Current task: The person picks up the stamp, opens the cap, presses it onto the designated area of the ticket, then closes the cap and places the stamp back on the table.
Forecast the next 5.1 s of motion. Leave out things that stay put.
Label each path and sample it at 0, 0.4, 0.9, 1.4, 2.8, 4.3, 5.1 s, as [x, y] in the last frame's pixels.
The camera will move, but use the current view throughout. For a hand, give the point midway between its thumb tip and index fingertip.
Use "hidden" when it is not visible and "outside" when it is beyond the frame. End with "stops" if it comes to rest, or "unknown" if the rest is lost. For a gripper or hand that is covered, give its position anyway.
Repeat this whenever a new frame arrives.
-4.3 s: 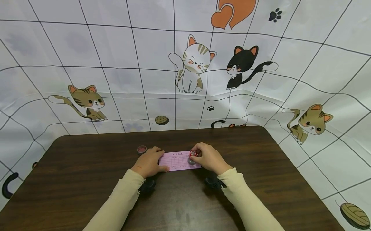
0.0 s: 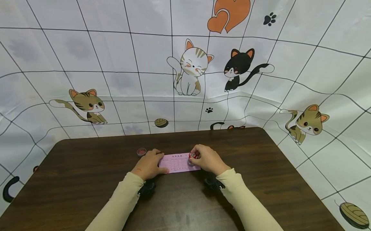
red and gray stamp: [192, 158] [192, 159] [191, 159] [192, 159] [197, 139] [195, 142] [188, 140]
round gray stamp cap: [141, 152] [141, 152] [141, 152] [141, 152] [141, 152] [143, 151] [153, 144]
left hand: [165, 162] [164, 162] [164, 162] [164, 163] [164, 156] [145, 152] [154, 145]
right hand: [189, 158] [189, 158] [188, 158] [189, 155] [200, 141] [197, 143] [191, 142]

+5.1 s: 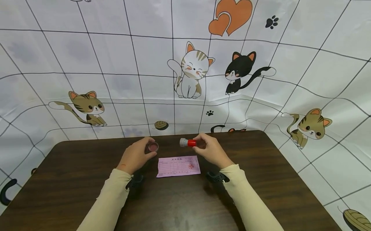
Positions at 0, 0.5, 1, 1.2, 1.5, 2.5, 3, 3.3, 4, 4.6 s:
red and gray stamp: [188, 142] [185, 144] [182, 145] [182, 145] [181, 145] [182, 145] [184, 144] [182, 145] [179, 146] [179, 148]
round gray stamp cap: [153, 147] [156, 144] [161, 145] [163, 145] [165, 145] [165, 144] [164, 145] [165, 145] [167, 147] [168, 148]
left hand: [154, 148] [157, 145] [162, 145] [163, 146] [165, 146] [166, 143] [165, 145] [166, 145] [167, 147] [168, 149]
right hand: [191, 145] [188, 147] [186, 147] [185, 147] [185, 148] [186, 147] [187, 146] [186, 147] [183, 149] [182, 150]

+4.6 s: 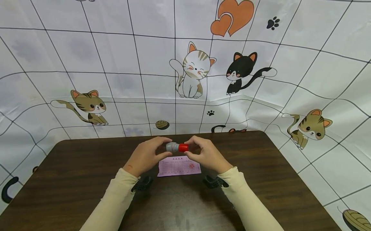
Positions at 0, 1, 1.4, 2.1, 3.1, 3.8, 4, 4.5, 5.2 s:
red and gray stamp: [180, 148] [181, 150] [181, 150] [182, 151] [182, 152] [182, 153] [182, 151] [182, 148] [187, 144]
round gray stamp cap: [169, 147] [172, 150] [172, 150] [173, 151] [173, 152] [173, 153] [173, 151] [173, 149] [180, 144]

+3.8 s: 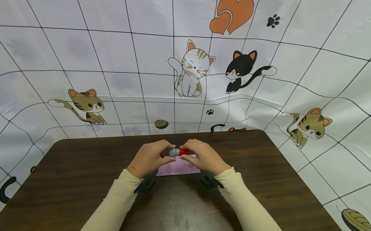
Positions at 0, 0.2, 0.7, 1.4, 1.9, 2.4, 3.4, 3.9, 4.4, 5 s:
red and gray stamp: [181, 152] [181, 151] [181, 147] [186, 143] [189, 143] [191, 143] [191, 144] [201, 139] [209, 142] [208, 147]
round gray stamp cap: [172, 153] [172, 151] [172, 148] [179, 143] [182, 143] [183, 143] [183, 144] [195, 141] [206, 147] [206, 152]
left hand: [173, 153] [173, 152] [172, 149] [166, 152] [166, 160] [165, 163] [165, 165] unknown
right hand: [179, 154] [179, 153] [181, 149] [187, 144] [190, 144] [191, 144] [191, 145] [201, 138] [206, 138] [204, 143]

